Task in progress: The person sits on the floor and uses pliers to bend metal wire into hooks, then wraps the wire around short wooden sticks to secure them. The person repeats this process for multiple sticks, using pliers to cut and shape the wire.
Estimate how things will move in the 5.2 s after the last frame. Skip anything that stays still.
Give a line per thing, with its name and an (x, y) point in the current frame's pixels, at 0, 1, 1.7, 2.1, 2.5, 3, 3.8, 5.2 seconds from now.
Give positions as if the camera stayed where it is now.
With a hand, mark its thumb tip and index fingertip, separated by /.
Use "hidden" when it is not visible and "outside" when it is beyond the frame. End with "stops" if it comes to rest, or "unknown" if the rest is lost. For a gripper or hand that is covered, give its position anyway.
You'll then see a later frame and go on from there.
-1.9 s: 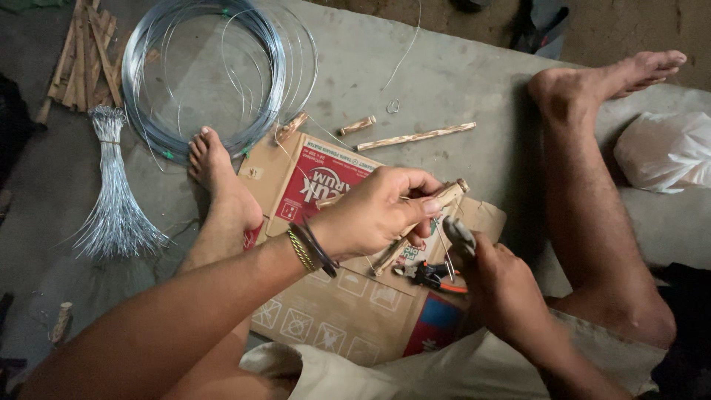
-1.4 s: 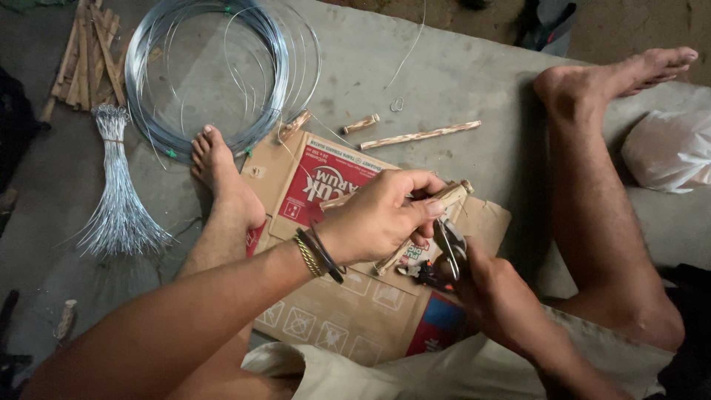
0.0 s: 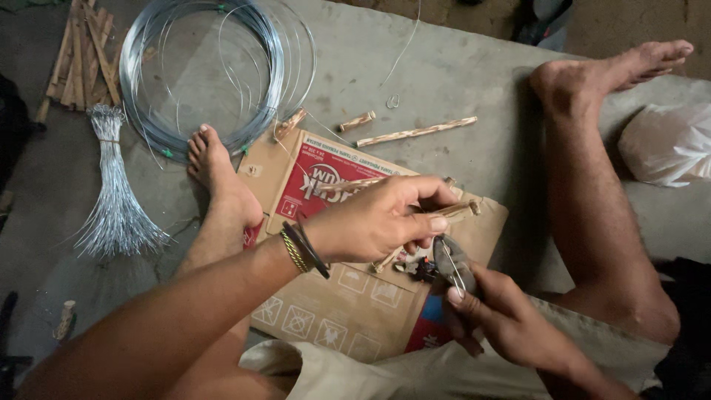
grey metal pliers: (453, 267) (457, 267) (458, 269) (462, 273) (449, 262) (448, 259) (451, 240) (449, 236)
short thick wooden stick: (450, 212) (453, 216) (460, 209) (459, 214) (455, 209) (452, 208) (440, 196) (436, 188)
bent wire hook: (452, 264) (457, 263) (459, 265) (465, 267) (451, 259) (446, 258) (443, 250) (441, 233)
left hand: (446, 220)/(460, 211) (452, 223)/(463, 215) (462, 221)/(468, 213) (460, 222)/(469, 214) (458, 220)/(459, 221) (455, 214)/(462, 215) (443, 200)/(454, 200) (433, 249)/(452, 216)
right hand: (452, 291)/(447, 302) (455, 287)/(441, 300) (459, 290)/(445, 304) (465, 295)/(446, 309) (442, 286)/(425, 273) (442, 281)/(435, 273) (454, 252)/(454, 221) (454, 248)/(451, 224)

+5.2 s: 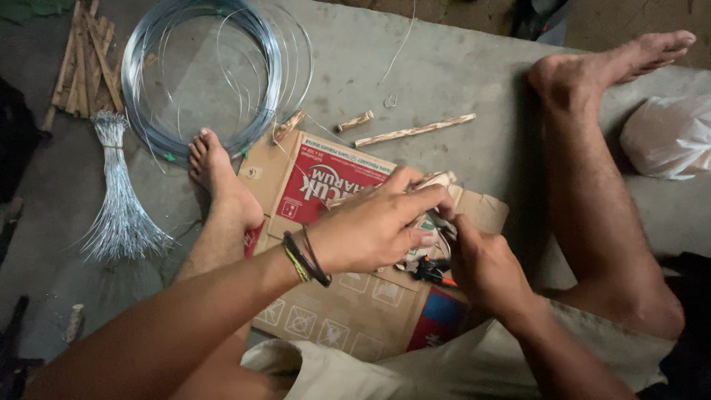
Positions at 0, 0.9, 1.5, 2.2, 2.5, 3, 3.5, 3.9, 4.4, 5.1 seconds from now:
grey metal pliers: (448, 233) (450, 241) (432, 224) (425, 220) (422, 216) (429, 204) (437, 222) (499, 167) (512, 163) (507, 160)
short thick wooden stick: (431, 184) (433, 196) (422, 182) (419, 185) (417, 184) (410, 172) (411, 165) (426, 188) stops
bent wire hook: (439, 230) (450, 234) (414, 182) (398, 166) (393, 163) (409, 158) (412, 150) (440, 172) (443, 168) (425, 173)
left hand: (429, 245)/(447, 212) (448, 227)/(451, 210) (434, 173)/(416, 175) (425, 161)/(410, 171) (417, 154)/(404, 169) (409, 192)/(424, 163) (407, 176)/(406, 162) (429, 201)/(433, 181) (444, 197)/(422, 179) (434, 202)/(431, 177)
right hand: (454, 245)/(450, 221) (451, 260)/(454, 239) (439, 243)/(440, 223) (436, 235)/(435, 210) (436, 227)/(430, 207) (438, 220)/(436, 201) (439, 261)/(442, 225) (456, 194)/(461, 177) (465, 186)/(467, 182) (461, 186)/(461, 182)

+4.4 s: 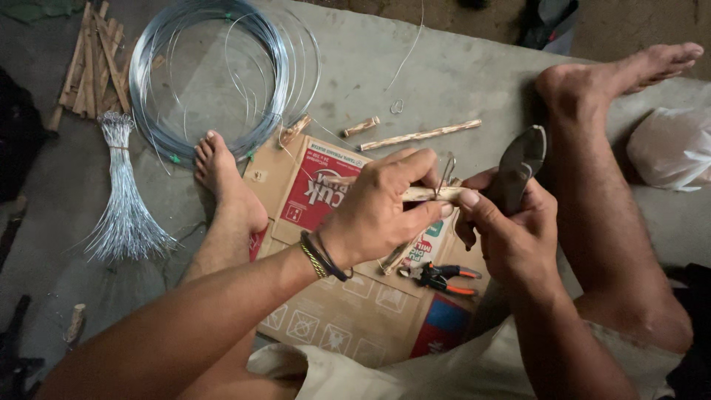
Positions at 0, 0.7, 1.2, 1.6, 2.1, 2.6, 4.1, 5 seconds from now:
grey metal pliers: (514, 172) (509, 169) (490, 172) (497, 149) (492, 129) (535, 128) (418, 195) (471, 243)
short thick wooden stick: (433, 194) (429, 192) (432, 194) (416, 182) (405, 173) (415, 169) (417, 171) (422, 191)
bent wire hook: (446, 177) (428, 182) (428, 183) (409, 156) (400, 139) (399, 136) (397, 123) (406, 142)
long thin wooden stick with string: (344, 181) hidden hidden (403, 218) (385, 255) (387, 244) (387, 221) (395, 237)
left hand: (447, 205)/(425, 188) (437, 210)/(434, 185) (430, 207)/(438, 184) (418, 193)/(405, 183) (408, 173)/(400, 173) (405, 162)/(393, 163) (409, 150)/(386, 157) (413, 167)/(398, 172)
right hand: (468, 195)/(470, 191) (463, 195)/(463, 191) (450, 197)/(452, 189) (451, 180)/(457, 168) (437, 170)/(444, 154) (486, 162)/(479, 146) (409, 209)/(418, 200) (463, 241)/(466, 214)

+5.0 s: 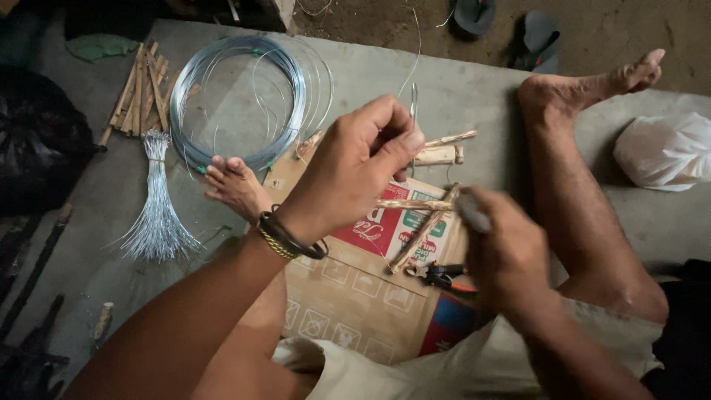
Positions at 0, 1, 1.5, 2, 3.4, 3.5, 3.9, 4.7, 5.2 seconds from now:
grey metal pliers: (472, 214) (461, 242) (430, 192) (435, 192) (430, 197) (428, 197) (430, 196) (435, 199) (441, 195)
short thick wooden stick: (428, 157) (437, 158) (438, 155) (444, 170) (430, 168) (431, 169) (439, 173) (444, 180) (445, 182)
bent wire hook: (413, 116) (417, 130) (408, 127) (424, 142) (417, 145) (418, 146) (421, 154) (429, 156) (429, 159)
long thin wooden stick with string: (405, 204) (431, 183) (408, 205) (414, 206) (396, 213) (398, 205) (427, 251) (406, 243) (480, 235)
left hand: (420, 136)/(407, 142) (426, 154)/(417, 147) (427, 143)/(417, 146) (435, 154)/(423, 157) (418, 137)/(414, 147) (418, 136)/(414, 149) (422, 139)/(415, 154) (429, 139)/(426, 152) (428, 141)/(425, 160)
right hand: (466, 214)/(467, 187) (455, 267)/(433, 244) (423, 206)/(440, 153) (425, 187)/(436, 141) (405, 205)/(405, 190) (406, 201)/(411, 182) (406, 195)/(412, 170) (416, 194)/(416, 170) (420, 180)/(425, 149)

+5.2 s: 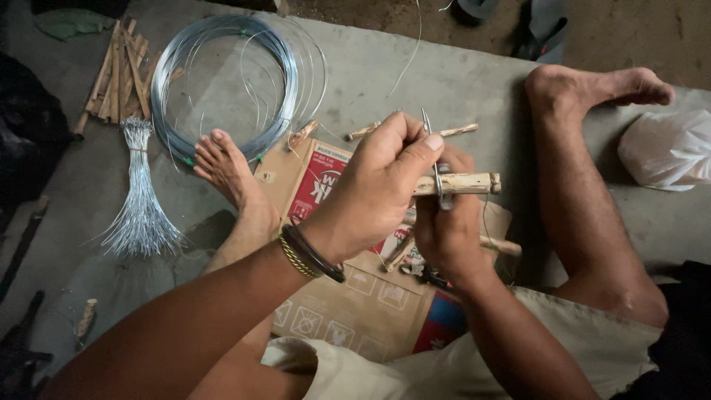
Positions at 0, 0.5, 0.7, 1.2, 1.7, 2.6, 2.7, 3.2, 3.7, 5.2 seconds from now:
short thick wooden stick: (451, 184) (454, 180) (453, 179) (445, 183) (441, 174) (441, 211) (441, 209) (441, 208) (443, 210) (442, 162)
bent wire hook: (433, 158) (432, 154) (432, 155) (426, 165) (423, 164) (428, 187) (427, 186) (426, 184) (426, 188) (429, 153)
long thin wooden stick with string: (487, 243) (484, 249) (486, 226) (422, 259) (413, 260) (425, 249) (425, 248) (427, 250) (426, 258) hidden
left hand: (434, 141)/(429, 159) (434, 137)/(430, 158) (433, 134)/(431, 154) (426, 143)/(425, 159) (421, 137)/(422, 156) (437, 165)/(438, 181) (437, 165)/(436, 181) (433, 164)/(436, 175) (433, 164)/(436, 176) (432, 167)/(429, 154)
right hand: (422, 178)/(429, 146) (419, 186)/(417, 158) (427, 186)/(431, 150) (424, 189)/(418, 165) (414, 189)/(423, 162) (419, 189)/(439, 162) (422, 186)/(439, 165) (420, 187)/(443, 155) (422, 187)/(438, 167) (419, 222)/(418, 191)

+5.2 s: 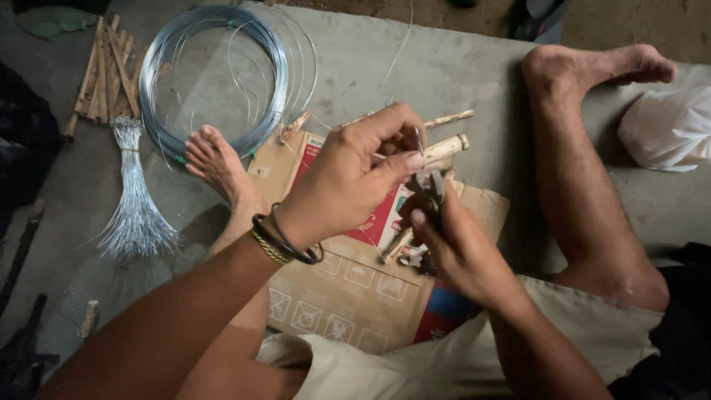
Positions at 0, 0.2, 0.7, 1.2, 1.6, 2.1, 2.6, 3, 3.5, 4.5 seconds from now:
grey metal pliers: (431, 194) (429, 193) (468, 204) (494, 170) (505, 159) (499, 158) (421, 231) (423, 193) (416, 191) (423, 176)
short thick wooden stick: (433, 152) (425, 152) (420, 166) (410, 182) (408, 169) (407, 166) (405, 147) (404, 148) (407, 151) (412, 151)
bent wire hook: (420, 143) (419, 138) (412, 153) (414, 176) (415, 164) (418, 155) (402, 128) (405, 130) (412, 140) (429, 147)
long thin wooden stick with string: hidden (394, 198) (425, 179) hidden hidden hidden (403, 212) (383, 206) (388, 210) (395, 214)
left hand: (423, 158)/(419, 144) (414, 156)/(410, 145) (406, 180)/(404, 149) (413, 195)/(414, 170) (412, 182)/(415, 160) (415, 177)/(412, 151) (398, 165)/(402, 140) (396, 166)/(412, 122) (394, 169)/(422, 118) (402, 166)/(430, 123)
right hand: (414, 215)/(412, 183) (416, 213)/(417, 192) (442, 210)/(440, 191) (443, 183)/(443, 169) (443, 173)/(455, 163) (446, 167)/(451, 150) (414, 255)/(418, 231) (412, 224)/(404, 198) (414, 227)/(407, 180) (436, 226)/(427, 168)

